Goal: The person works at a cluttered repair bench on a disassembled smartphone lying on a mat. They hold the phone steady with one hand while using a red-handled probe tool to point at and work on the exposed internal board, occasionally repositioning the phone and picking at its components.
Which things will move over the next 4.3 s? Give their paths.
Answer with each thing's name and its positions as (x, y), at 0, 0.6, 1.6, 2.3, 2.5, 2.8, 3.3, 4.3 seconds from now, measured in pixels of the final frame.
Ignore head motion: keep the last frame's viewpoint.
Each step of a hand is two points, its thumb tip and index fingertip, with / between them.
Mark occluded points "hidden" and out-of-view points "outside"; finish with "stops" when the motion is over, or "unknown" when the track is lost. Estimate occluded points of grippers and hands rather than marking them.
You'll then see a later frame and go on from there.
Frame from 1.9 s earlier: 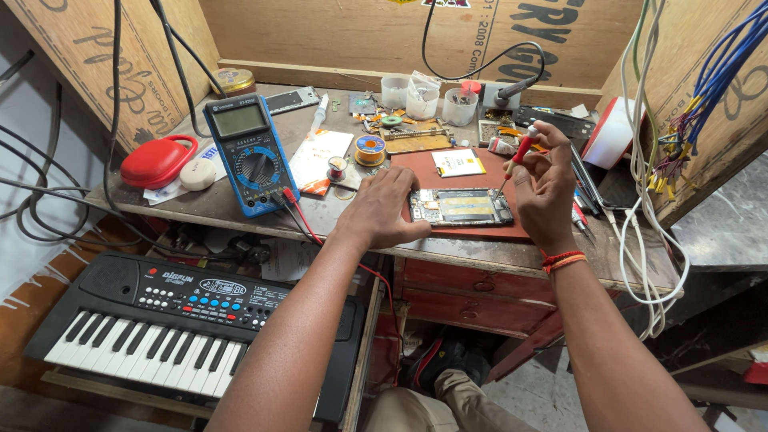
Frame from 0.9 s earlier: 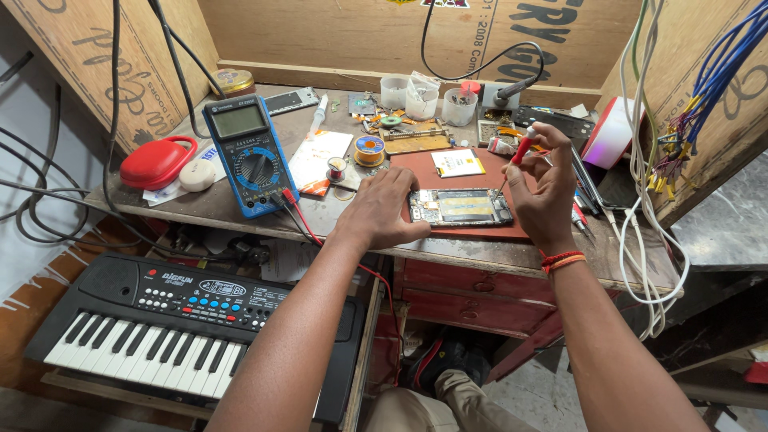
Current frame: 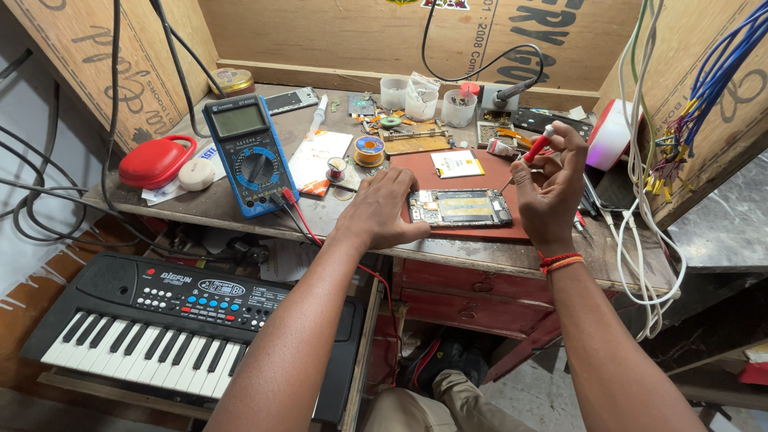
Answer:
red-handled precision screwdriver: (529, 156) (521, 185) (502, 190) (540, 193) (538, 173) (518, 155) (524, 157) (518, 161)
right hand: (519, 164)/(555, 127) (500, 195)/(507, 190) (502, 192)/(506, 193) (527, 201)/(530, 197) (530, 180)/(520, 177) (522, 152)/(536, 125) (529, 147)/(545, 130) (514, 155)/(533, 136)

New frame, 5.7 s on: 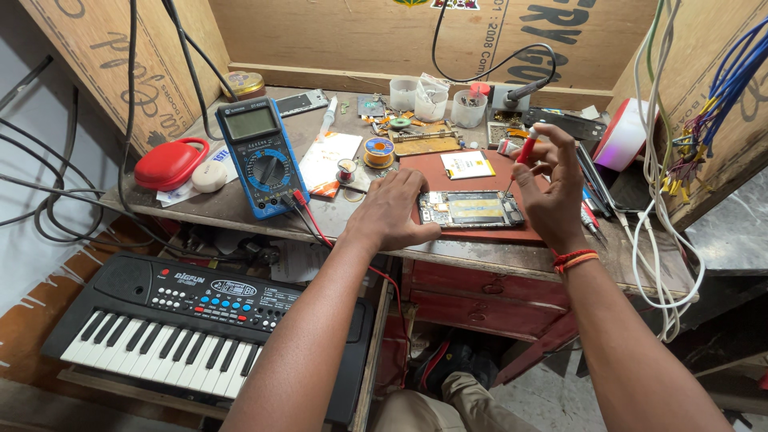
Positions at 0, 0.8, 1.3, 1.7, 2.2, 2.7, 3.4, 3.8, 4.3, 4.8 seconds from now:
red-handled precision screwdriver: (522, 158) (521, 157) (523, 157) (525, 156) (523, 156) (524, 156) (522, 157) (522, 158) (526, 156) (563, 151)
right hand: (510, 165)/(535, 128) (509, 166)/(536, 128) (511, 168)/(539, 127) (516, 166)/(541, 125) (513, 167)/(539, 125) (515, 166)/(540, 124) (515, 170)/(538, 126) (512, 172)/(538, 127) (515, 167)/(544, 125) (555, 160)/(582, 118)

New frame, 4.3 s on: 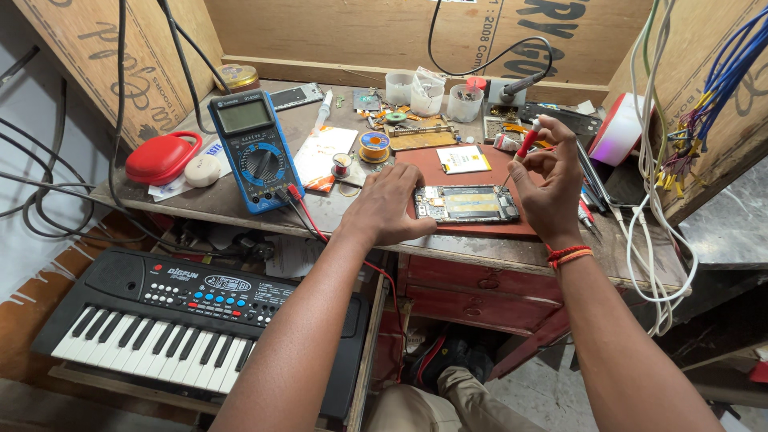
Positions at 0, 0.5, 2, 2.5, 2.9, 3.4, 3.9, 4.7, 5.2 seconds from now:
red-handled precision screwdriver: (522, 151) (559, 147) (518, 177) (506, 184) (544, 179) (556, 190) (535, 193) (551, 177) (562, 170)
small metal phone component: hidden hidden hidden hidden hidden hidden hidden (508, 192) (519, 175)
right hand: (511, 163)/(539, 120) (551, 155)/(578, 113) (506, 182)/(513, 183) (493, 195)/(500, 186) (525, 188)/(532, 183) (536, 201)/(540, 197) (511, 217)/(519, 196) (527, 183)/(530, 177) (538, 173)/(546, 173)

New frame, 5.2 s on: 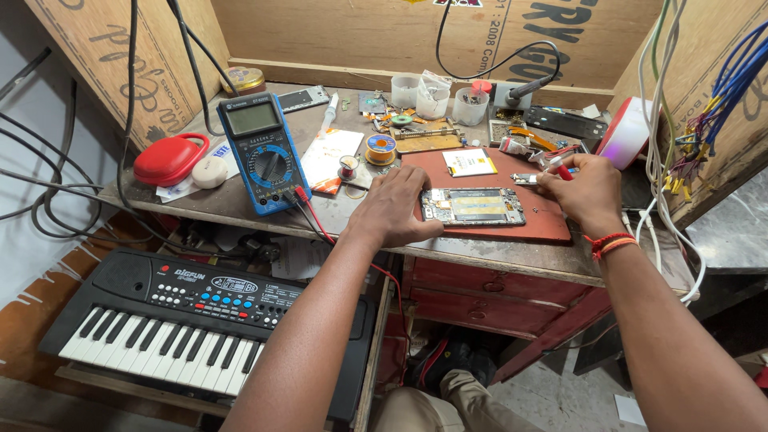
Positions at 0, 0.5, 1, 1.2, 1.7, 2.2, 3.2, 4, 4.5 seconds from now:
red-handled precision screwdriver: (566, 174) (564, 142) (544, 151) (544, 151) (540, 151) (526, 150) stops
right hand: (542, 176)/(550, 177) (567, 144)/(576, 112) (536, 148)/(567, 123) (536, 148)/(565, 125) (530, 148)/(559, 121) (524, 152)/(538, 117) (510, 161)/(537, 116) (513, 163)/(543, 117) (518, 159)/(544, 115)

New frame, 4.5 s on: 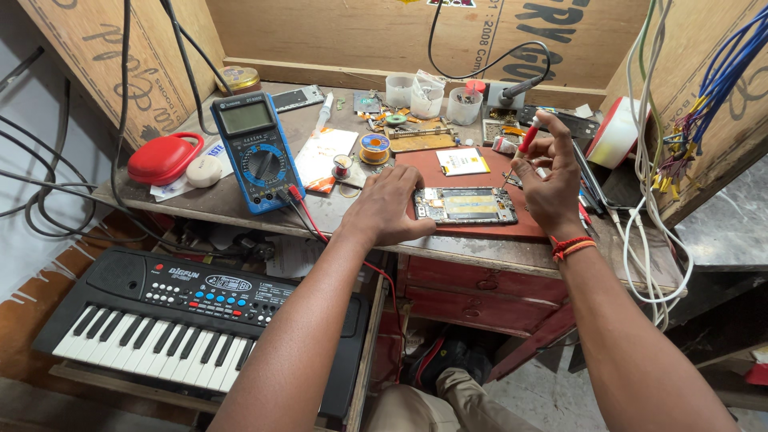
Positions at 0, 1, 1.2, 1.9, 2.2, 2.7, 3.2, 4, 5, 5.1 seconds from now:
red-handled precision screwdriver: (523, 146) (523, 147) (524, 147) (524, 148) (524, 148) (527, 147) (542, 159) (519, 182) (550, 192) (552, 191)
right hand: (512, 157)/(537, 113) (512, 159)/(539, 113) (515, 159)/(538, 116) (515, 160)/(541, 115) (512, 162)/(540, 115) (518, 161)/(548, 114) (524, 152)/(536, 126) (508, 187)/(508, 183) (532, 200)/(533, 191) (533, 199)/(541, 196)

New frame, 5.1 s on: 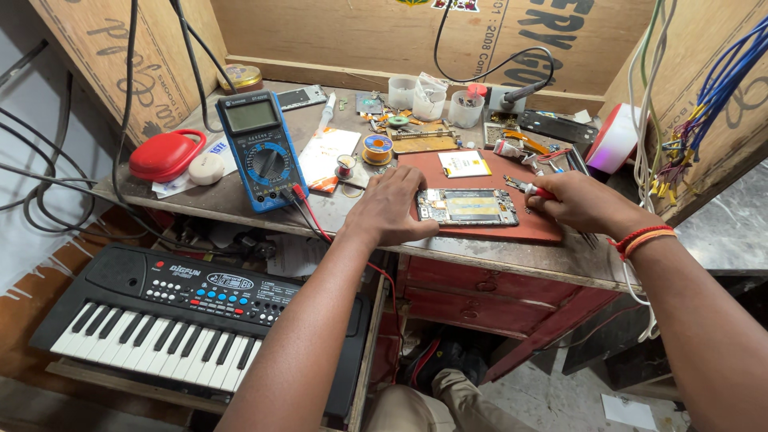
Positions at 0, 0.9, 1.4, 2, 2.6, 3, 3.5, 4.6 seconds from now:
red-handled precision screwdriver: (550, 196) (508, 145) (518, 158) (500, 150) (462, 169) (453, 172) (451, 174) (436, 183)
left hand: (432, 227)/(418, 190) (431, 227)/(418, 188) (432, 227)/(418, 187) (428, 226)/(418, 184) (421, 206)/(412, 174) (422, 215)/(414, 183) (422, 216)/(415, 190) (422, 216)/(413, 190)
right hand: (531, 203)/(539, 200) (505, 143)/(533, 110) (518, 156)/(547, 133) (495, 147)/(523, 125) (460, 167)/(480, 138) (449, 176)/(465, 144) (444, 177)/(462, 147) (422, 202)/(439, 149)

